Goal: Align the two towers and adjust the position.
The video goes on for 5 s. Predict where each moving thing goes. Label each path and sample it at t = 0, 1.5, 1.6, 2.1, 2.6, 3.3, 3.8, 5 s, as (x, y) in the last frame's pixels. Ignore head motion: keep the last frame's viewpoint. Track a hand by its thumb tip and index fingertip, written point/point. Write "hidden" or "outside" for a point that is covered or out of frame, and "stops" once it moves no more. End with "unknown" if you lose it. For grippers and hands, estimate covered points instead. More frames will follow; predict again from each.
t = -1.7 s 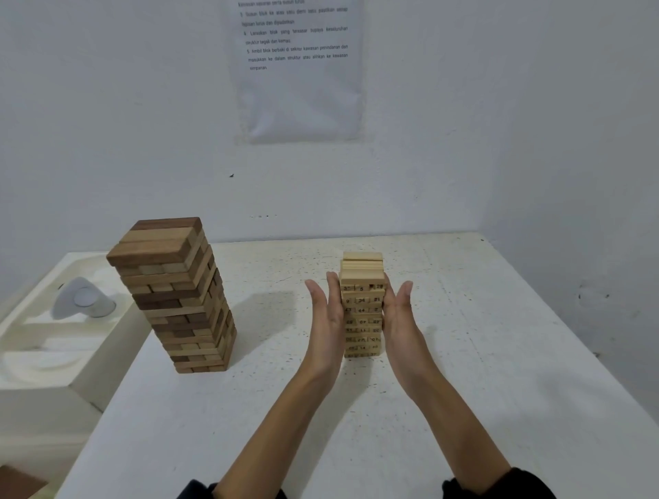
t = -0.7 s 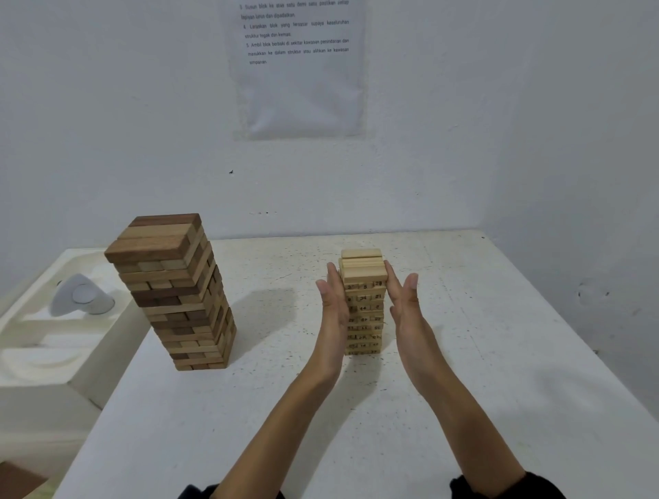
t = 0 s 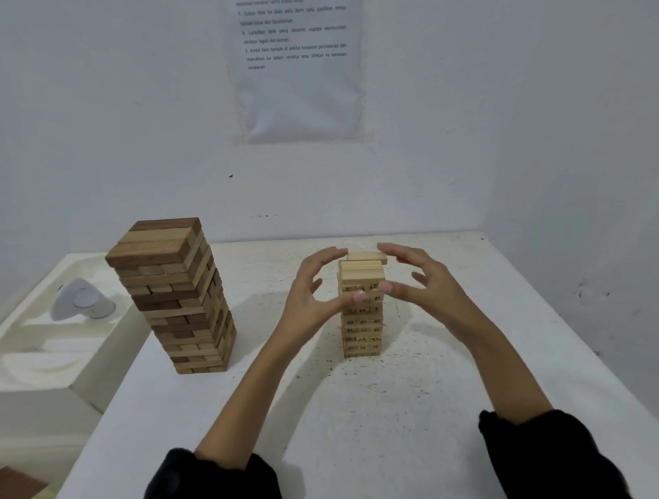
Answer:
left hand: (368, 294)/(351, 249) (315, 265)/(339, 251) (317, 267)/(342, 249) (360, 279)/(341, 245) (368, 282)/(355, 251) (368, 295)/(351, 259) (366, 286)/(356, 259) (338, 285)/(334, 246)
right hand: (376, 284)/(374, 245) (400, 261)/(366, 249) (400, 266)/(365, 251) (377, 285)/(376, 247) (372, 285)/(365, 251) (369, 300)/(366, 260) (373, 296)/(367, 260) (406, 268)/(376, 250)

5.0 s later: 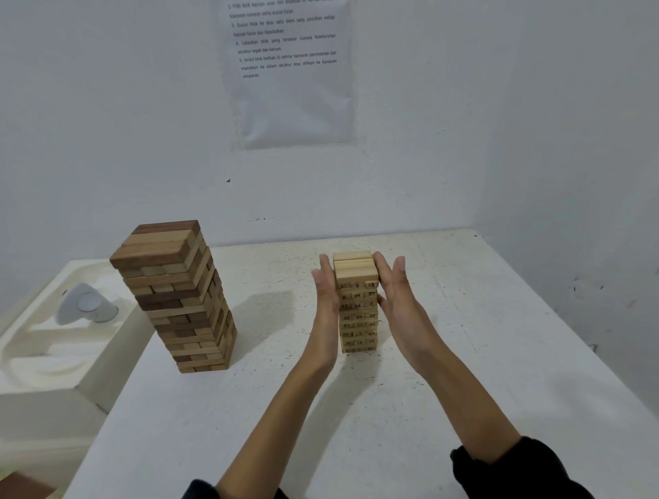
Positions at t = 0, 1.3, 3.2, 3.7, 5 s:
left hand: (331, 278)/(329, 245) (294, 278)/(313, 266) (300, 296)/(314, 280) (309, 301)/(329, 291) (320, 313)/(336, 297)
right hand: (396, 263)/(370, 247) (394, 275)/(384, 260) (405, 292)/(381, 275) (398, 295)/(384, 282) (364, 358)/(383, 305)

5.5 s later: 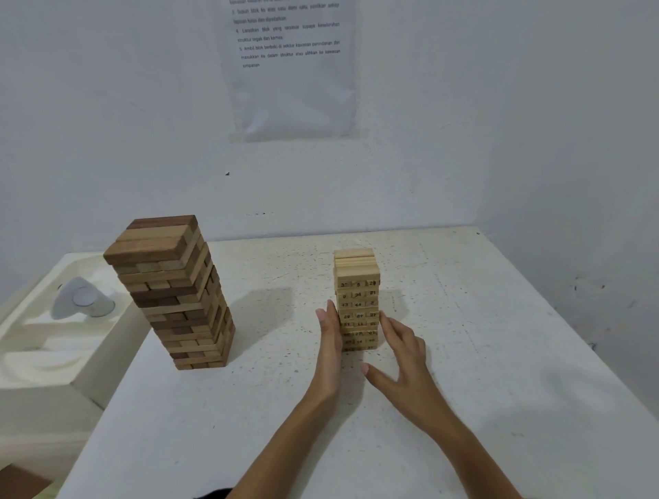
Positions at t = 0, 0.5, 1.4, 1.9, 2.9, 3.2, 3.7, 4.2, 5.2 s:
left hand: (324, 311)/(342, 293) (313, 300)/(330, 286) (309, 295)/(329, 284) (316, 294)/(339, 277) (303, 265)/(330, 258) (320, 294)/(321, 278) (355, 321)/(329, 253) (358, 315)/(328, 254) (362, 308)/(332, 248)
right hand: (358, 360)/(380, 306) (395, 286)/(379, 275) (395, 276)/(367, 272) (388, 275)/(358, 273) (395, 255)/(366, 253) (400, 291)/(389, 278) (366, 314)/(372, 251) (360, 313)/(366, 255) (359, 313)/(368, 258)

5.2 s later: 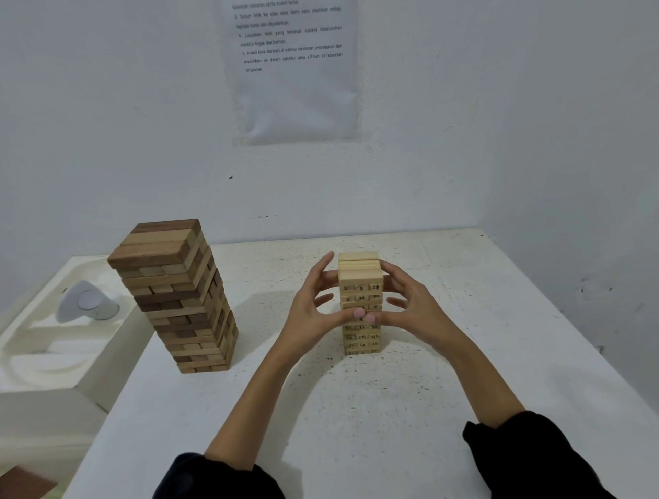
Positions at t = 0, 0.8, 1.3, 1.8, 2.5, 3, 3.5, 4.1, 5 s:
left hand: (365, 312)/(335, 251) (364, 302)/(337, 248) (364, 300)/(334, 243) (375, 295)/(343, 236) (305, 278)/(328, 265) (317, 307)/(346, 296) (326, 304)/(347, 299) (357, 342)/(340, 296) (354, 353)/(338, 309)
right hand: (362, 317)/(371, 261) (365, 305)/(372, 248) (362, 308)/(369, 249) (360, 309)/(369, 249) (423, 270)/(401, 260) (391, 307)/(359, 298) (394, 303)/(359, 299) (368, 347)/(369, 307) (372, 350)/(373, 310)

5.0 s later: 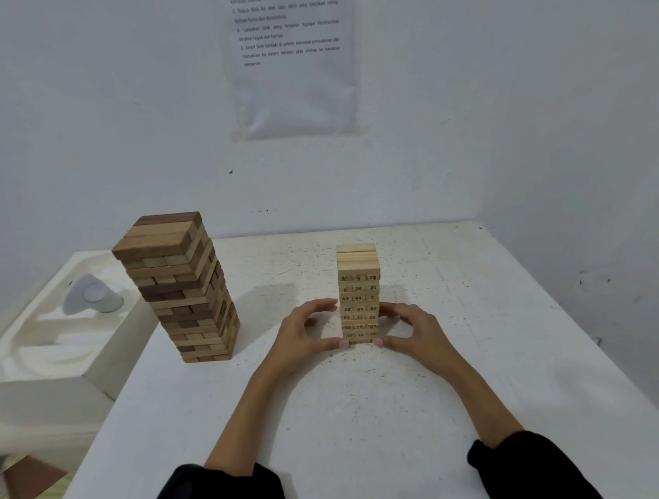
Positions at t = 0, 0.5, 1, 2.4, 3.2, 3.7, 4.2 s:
small light wooden numbered block tower: (359, 294) (359, 294) (359, 293) (388, 254) (392, 236) stops
left hand: (353, 342)/(337, 300) (354, 345)/(351, 310) (355, 342)/(352, 308) (383, 298)/(376, 268) (385, 282)/(379, 255) stops
right hand: (371, 339)/(372, 300) (369, 341)/(369, 300) (369, 340)/(369, 301) (395, 296)/(396, 263) (398, 278)/(398, 251) stops

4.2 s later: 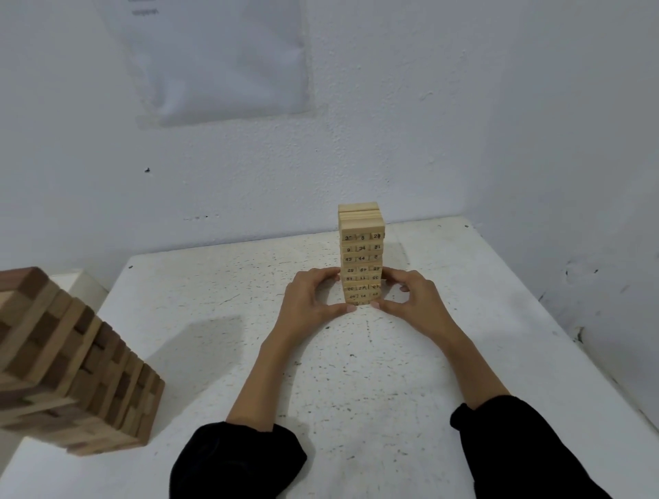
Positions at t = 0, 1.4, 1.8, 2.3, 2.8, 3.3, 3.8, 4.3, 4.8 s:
large brown wooden block tower: (74, 370) (74, 370) (74, 370) (69, 365) (70, 364) (75, 362) (113, 364) (202, 348) (260, 343)
left hand: (359, 306)/(343, 268) outside/(70, 496) (104, 459)/(74, 399) (101, 452)/(83, 400) (110, 450)/(98, 383) (115, 452)/(105, 387) (148, 447)/(133, 384) (221, 432)/(206, 370) (267, 434)/(254, 362)
right hand: (371, 302)/(373, 265) (177, 451)/(171, 390) (125, 456)/(154, 347) (120, 448)/(151, 358) (96, 465)/(139, 366) (119, 449)/(139, 367) (156, 449)/(161, 371) (228, 436)/(228, 361) (278, 433)/(275, 361)

